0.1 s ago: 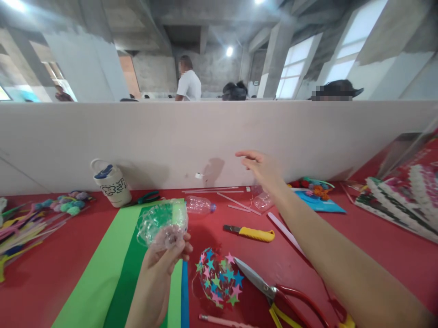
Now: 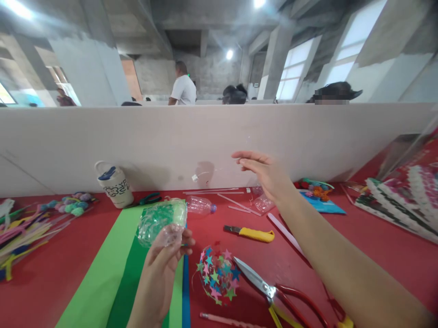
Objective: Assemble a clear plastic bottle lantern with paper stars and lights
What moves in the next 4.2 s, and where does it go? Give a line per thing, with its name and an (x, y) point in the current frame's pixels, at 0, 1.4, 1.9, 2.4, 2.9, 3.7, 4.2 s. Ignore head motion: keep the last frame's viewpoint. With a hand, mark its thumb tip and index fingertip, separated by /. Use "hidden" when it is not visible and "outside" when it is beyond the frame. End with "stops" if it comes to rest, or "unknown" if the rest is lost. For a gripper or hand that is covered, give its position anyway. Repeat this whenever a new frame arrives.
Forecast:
clear cut plastic bottle lantern: (163, 225) (188, 237) (190, 236) (187, 251) (179, 272) (175, 281) (175, 286)
wire string light with white battery box: (195, 178) (217, 280) (292, 283) (236, 283) (228, 283) (229, 288) (231, 288)
left hand: (182, 236)/(182, 228) (203, 254)/(223, 242) (198, 251)/(221, 244) (215, 267)/(222, 245) (218, 290)/(209, 265) (236, 301)/(214, 276) (235, 300)/(213, 272)
right hand: (241, 159)/(233, 156) (227, 293)/(206, 279) (293, 294)/(283, 259) (243, 293)/(239, 290) (241, 302)/(234, 290) (247, 304)/(237, 298) (245, 303)/(237, 292)

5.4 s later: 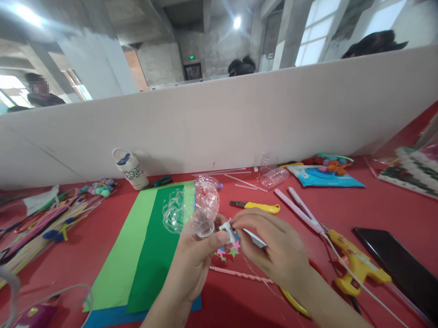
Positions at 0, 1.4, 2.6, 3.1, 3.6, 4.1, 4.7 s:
clear cut plastic bottle lantern: (192, 209) (186, 207) (187, 207) (186, 207) (187, 213) (189, 217) (185, 204)
wire string light with white battery box: (227, 230) (222, 229) (222, 228) (221, 229) (226, 232) (225, 228) (218, 222)
left hand: (228, 232)/(220, 220) (222, 229)/(216, 218) (221, 228)/(217, 218) (222, 229)/(217, 217) (228, 233)/(220, 222) (228, 231)/(214, 222) (218, 220)/(209, 214)
right hand: (243, 230)/(235, 234) (242, 227)/(235, 230) (246, 230)/(239, 231) (246, 227)/(240, 229) (243, 237)/(234, 235) (242, 231)/(232, 238) (235, 218)/(227, 214)

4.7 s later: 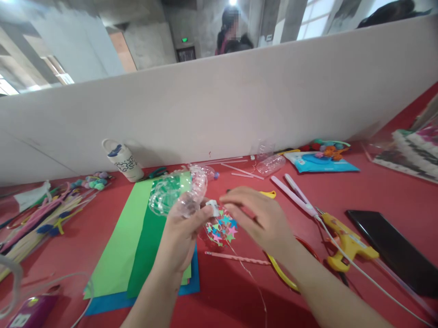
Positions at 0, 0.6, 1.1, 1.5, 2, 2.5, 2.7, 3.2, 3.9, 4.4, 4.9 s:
clear cut plastic bottle lantern: (178, 192) (163, 189) (166, 188) (170, 188) (173, 190) (170, 188) (172, 188) (182, 190) (193, 213) (200, 231) (190, 226)
bottle lantern with colorful stars: (222, 229) (224, 206) (228, 206) (215, 211) (213, 215) (227, 183) (223, 180) (219, 187) (223, 192) stops
wire string light with white battery box: (212, 209) (198, 203) (200, 202) (203, 203) (208, 204) (205, 204) (205, 204) (215, 209) (221, 237) (225, 251) (215, 241)
left hand: (212, 207)/(203, 202) (196, 201)/(188, 198) (198, 199)/(190, 196) (200, 200)/(195, 197) (206, 202)/(199, 199) (203, 201)/(197, 199) (204, 202)/(196, 199) (213, 208)/(205, 204) (222, 235)/(215, 225) (228, 250)/(220, 245) (216, 240)/(207, 236)
right hand: (229, 204)/(221, 201) (230, 196)/(228, 194) (237, 190)/(233, 190) (231, 203)/(224, 193) (224, 213)/(224, 209) (231, 202)/(224, 202) (230, 196)/(226, 200) (227, 199)/(228, 194) (229, 232)/(226, 236) (234, 249)/(229, 256) (240, 236)/(240, 242)

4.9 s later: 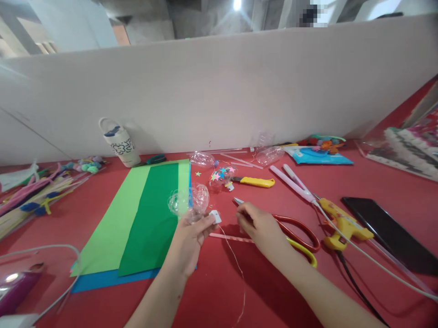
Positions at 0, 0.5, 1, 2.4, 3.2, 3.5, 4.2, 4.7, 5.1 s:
clear cut plastic bottle lantern: (190, 201) (201, 206) (197, 200) (170, 198) (196, 158) (190, 167) (202, 167) (205, 163) (227, 167)
wire string light with white battery box: (215, 217) (224, 222) (226, 229) (195, 209) (214, 210) (212, 209) (212, 218) (226, 196) (234, 190)
left hand: (216, 215)/(207, 213) (225, 222)/(217, 214) (220, 221)/(213, 216) (197, 209)/(185, 207) (197, 168)/(205, 166) (198, 173)/(210, 167) (203, 177)/(217, 173) (210, 176)/(223, 177) (228, 189)/(233, 191)
right hand: (240, 216)/(240, 221) (229, 228)/(228, 225) (233, 228)/(224, 227) (358, 166)/(362, 164) (231, 216)/(234, 242) (227, 225)/(230, 246) (226, 241)/(234, 260) (229, 202)/(237, 223) (222, 215)/(223, 205)

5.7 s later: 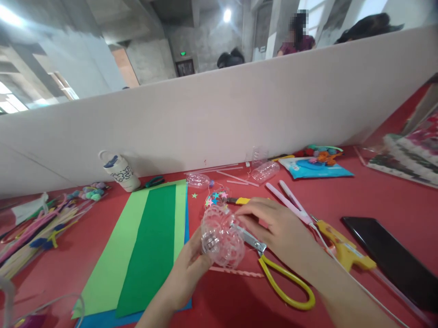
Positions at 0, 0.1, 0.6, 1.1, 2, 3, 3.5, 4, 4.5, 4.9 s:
clear cut plastic bottle lantern: (222, 237) (223, 237) (227, 205) (205, 214) (200, 228) (212, 231) (214, 233) (205, 235) (194, 231) (189, 229)
wire string light with white battery box: (235, 217) (242, 212) (201, 250) (211, 256) (223, 262) (226, 249) (226, 250) (219, 256) (204, 251) (201, 246)
left hand: (219, 255)/(220, 239) (219, 254)/(221, 236) (224, 224)/(225, 231) (198, 228)/(195, 233) (208, 241)/(215, 236) (220, 246)/(228, 245) (223, 250)/(229, 251) (217, 257)/(218, 252) (203, 250)/(202, 245) (197, 248)/(198, 242)
right hand: (243, 216)/(235, 220) (256, 205)/(251, 212) (283, 92)/(283, 96) unknown

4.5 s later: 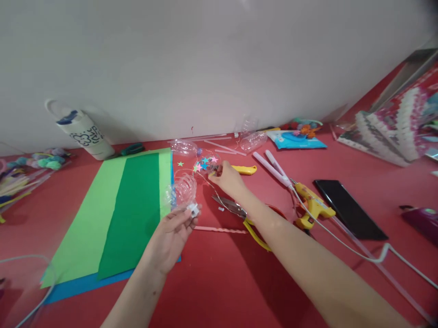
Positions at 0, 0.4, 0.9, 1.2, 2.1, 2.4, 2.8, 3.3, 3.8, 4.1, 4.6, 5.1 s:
clear cut plastic bottle lantern: (182, 192) (176, 191) (172, 190) (175, 191) (175, 191) (176, 191) (170, 190) (182, 194) (183, 194) (184, 194) (186, 195) (191, 196)
bottle lantern with colorful stars: (206, 166) (205, 154) (204, 146) (203, 153) (203, 159) (202, 172) stops
wire string light with white battery box: (194, 210) (190, 207) (187, 207) (190, 208) (190, 209) (191, 209) (187, 205) (198, 210) (195, 211) (196, 210) (199, 212) (205, 216)
left hand: (192, 210)/(191, 205) (185, 209)/(187, 203) (184, 209)/(186, 202) (185, 210)/(187, 203) (186, 209)/(190, 203) (187, 209)/(191, 205) (185, 207)/(183, 200) (195, 211)/(195, 205) (193, 212)/(194, 208) (195, 212)/(196, 206) (197, 214)/(198, 208) (201, 217)/(205, 211)
right hand: (212, 169)/(215, 165) (216, 159)/(212, 162) (217, 153)/(217, 157) (215, 156)/(220, 164) (208, 172)/(217, 171) (209, 184)/(210, 185) (204, 195)/(204, 194) (205, 215)/(204, 214) (213, 212)/(211, 212) (325, 208)/(310, 207) (330, 227)/(309, 219) (270, 222)/(264, 220)

